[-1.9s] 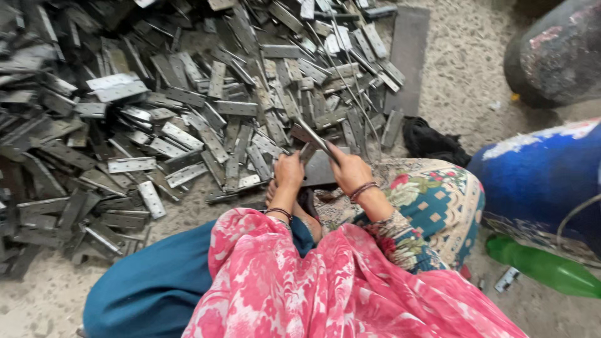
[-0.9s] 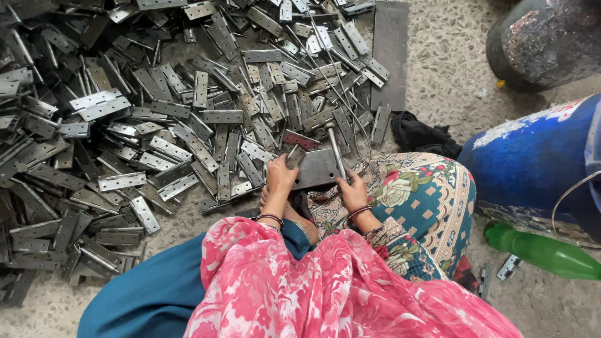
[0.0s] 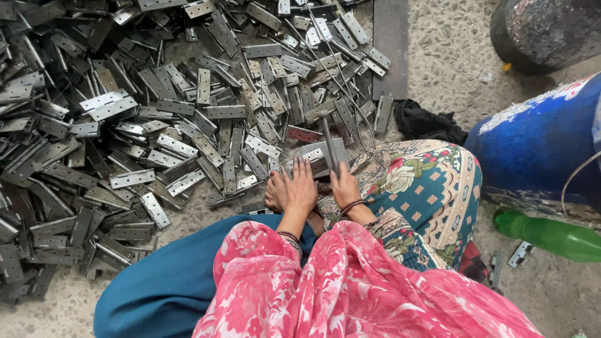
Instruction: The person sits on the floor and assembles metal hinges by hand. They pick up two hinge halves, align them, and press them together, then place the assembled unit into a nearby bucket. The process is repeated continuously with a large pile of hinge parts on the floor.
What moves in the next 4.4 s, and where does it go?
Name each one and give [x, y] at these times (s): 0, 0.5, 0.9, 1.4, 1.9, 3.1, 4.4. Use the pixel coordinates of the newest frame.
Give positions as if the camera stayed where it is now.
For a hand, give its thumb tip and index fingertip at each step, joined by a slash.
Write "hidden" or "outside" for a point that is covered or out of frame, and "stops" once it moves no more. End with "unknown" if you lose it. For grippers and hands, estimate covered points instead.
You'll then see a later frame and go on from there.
stack of steel hinges: [310, 158] [307, 165] [317, 175] [271, 177] [276, 170] [270, 189] [279, 183]
left hand: [312, 179]/[304, 159] [301, 175]/[292, 158] [311, 178]/[312, 170] [255, 170]/[264, 161] [270, 166]/[271, 161] [258, 182]/[261, 177] [270, 175]/[272, 171]
right hand: [332, 173]/[338, 170] [341, 173]/[347, 163] [326, 176]/[322, 161] [285, 196]/[277, 184] [302, 144]/[308, 130] [308, 138]/[306, 140] [308, 131]/[306, 125]

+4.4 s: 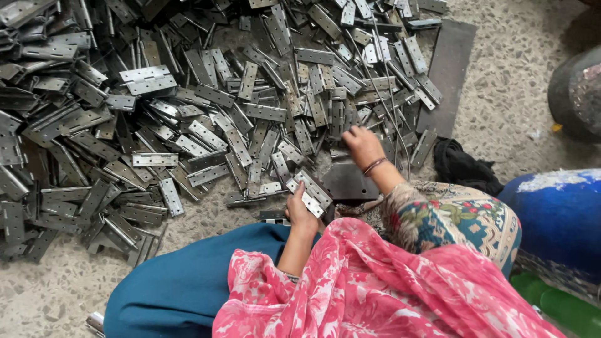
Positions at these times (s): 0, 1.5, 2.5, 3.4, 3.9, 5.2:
left hand: [301, 183]/[303, 179] [322, 186]/[305, 182] [325, 189]/[297, 187] [322, 190]/[302, 186] [309, 184]/[300, 184] [306, 181]/[302, 188]
right hand: [348, 145]/[348, 139] [347, 204]/[347, 196] [385, 172]/[374, 173] [359, 178]/[364, 174] [363, 182]/[365, 179] [347, 141]/[356, 135]

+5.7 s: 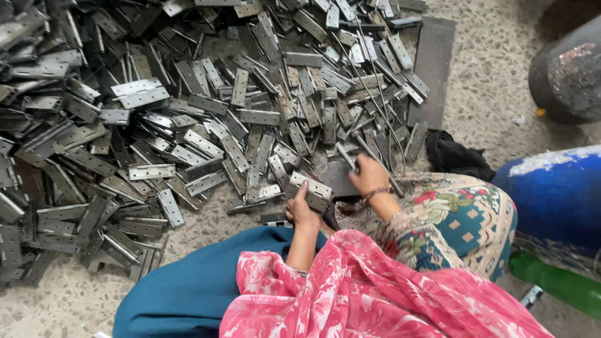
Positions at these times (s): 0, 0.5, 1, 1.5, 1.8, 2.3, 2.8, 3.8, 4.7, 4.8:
small metal hammer: [376, 161] [376, 161] [376, 161] [376, 161] [376, 161] [376, 161] [376, 161] [376, 161] [370, 152] [368, 149]
stack of steel hinges: [310, 191] [310, 196] [314, 196] [317, 195] [313, 190] [314, 193] [312, 191] [319, 188] [331, 169] [335, 173]
left hand: [303, 183]/[300, 181] [303, 186]/[302, 186] [299, 184]/[299, 187] [315, 186]/[306, 182] [313, 186]/[305, 181] [312, 185]/[299, 185] [311, 184]/[300, 184] [295, 184]/[300, 183] [344, 180]/[334, 165] [346, 184]/[337, 165]
right hand: [351, 175]/[359, 166] [350, 202]/[358, 187] [362, 185]/[366, 174] [335, 206]/[336, 189] [327, 206]/[324, 189] [336, 148]/[343, 134] [329, 145]/[341, 139] [350, 200]/[350, 182] [383, 172]/[387, 165] [381, 172]/[386, 165]

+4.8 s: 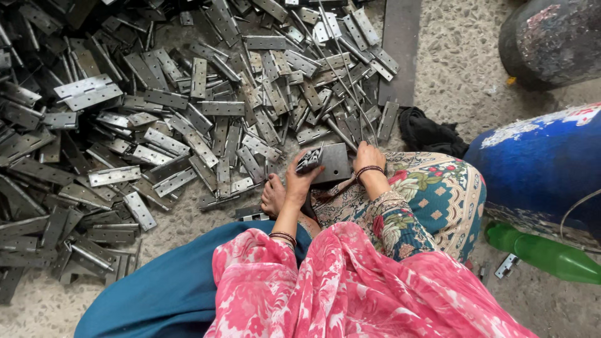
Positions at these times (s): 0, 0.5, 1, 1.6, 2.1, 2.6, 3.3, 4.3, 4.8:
small metal hammer: [343, 135] [342, 130] [337, 152] [345, 147] [335, 152] [337, 145] [341, 134] [349, 144] [349, 144]
stack of steel hinges: [309, 161] [317, 170] [318, 164] [313, 169] [320, 130] outside hidden hidden hidden
stack of steel hinges: hidden hidden hidden hidden hidden hidden hidden [268, 125] [302, 149]
left hand: [321, 170]/[310, 153] [327, 174]/[319, 156] [323, 174]/[318, 158] [323, 175]/[314, 159] [326, 138]/[313, 123] outside [284, 186]/[285, 173] [267, 171]/[261, 161] [277, 175]/[273, 164]
right hand: [357, 157]/[362, 150] [347, 147]/[345, 154] [348, 179]/[348, 181] [350, 169]/[355, 168] [339, 172]/[342, 167] [347, 176]/[348, 169] [349, 159]/[355, 154] [273, 161]/[278, 146] [310, 171]/[306, 159]

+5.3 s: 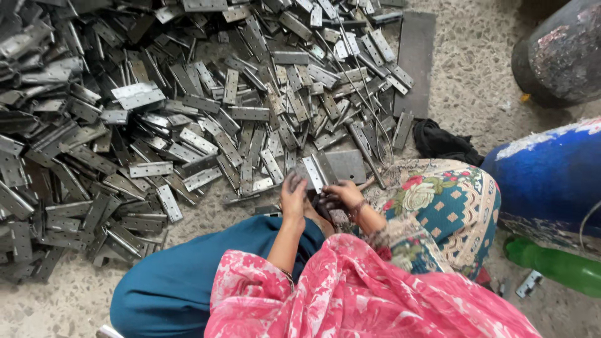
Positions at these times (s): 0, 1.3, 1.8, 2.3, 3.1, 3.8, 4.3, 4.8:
stack of steel hinges: [318, 172] [300, 176] [298, 182] [303, 183] [294, 179] [293, 173] [293, 184] [290, 180]
dark steel hinge: hidden hidden hidden hidden hidden [325, 150] [329, 172] [342, 168]
left hand: [303, 180]/[294, 171] [300, 171]/[300, 166] [297, 174]/[296, 172] [306, 180]/[297, 180] [290, 173]/[294, 171] [293, 168]/[296, 170] [293, 179]/[295, 173] [291, 175]/[292, 171]
right hand: [325, 185]/[323, 187] [320, 151]/[325, 153] [334, 183]/[331, 185] [336, 184]/[333, 190] [324, 144]/[325, 134] [339, 162]/[341, 153] [337, 189]/[346, 177] [339, 186]/[335, 173]

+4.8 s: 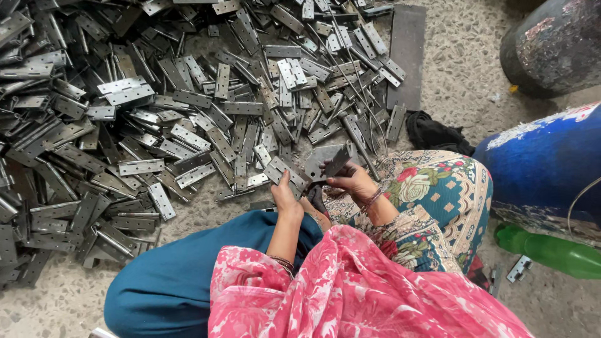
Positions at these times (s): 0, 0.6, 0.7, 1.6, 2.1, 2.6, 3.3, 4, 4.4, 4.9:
stack of steel hinges: [285, 177] [288, 176] [288, 175] [301, 178] [298, 171] [303, 170] [307, 180] [304, 175] [303, 181] [292, 177]
dark steel hinge: [336, 163] [329, 174] [327, 171] [328, 170] [313, 170] [323, 170] [330, 169] hidden hidden hidden
dark brown hinge: hidden hidden hidden hidden hidden hidden hidden hidden [326, 102] [317, 132]
left hand: [286, 171]/[287, 168] [288, 171]/[286, 170] [289, 170]/[287, 167] [306, 172]/[289, 172] [313, 175]/[289, 171] [318, 177]/[287, 174] [314, 175]/[295, 170] [302, 170]/[290, 172] [302, 174]/[289, 176] [290, 171]/[285, 172]
right hand: [334, 182]/[330, 169] [328, 190]/[342, 184] [327, 182]/[332, 185] [336, 183]/[336, 186] [319, 195]/[328, 176] [321, 191]/[329, 175] [347, 173]/[343, 166] [329, 127]/[329, 117] [326, 116]/[337, 106] [327, 159]/[331, 147]

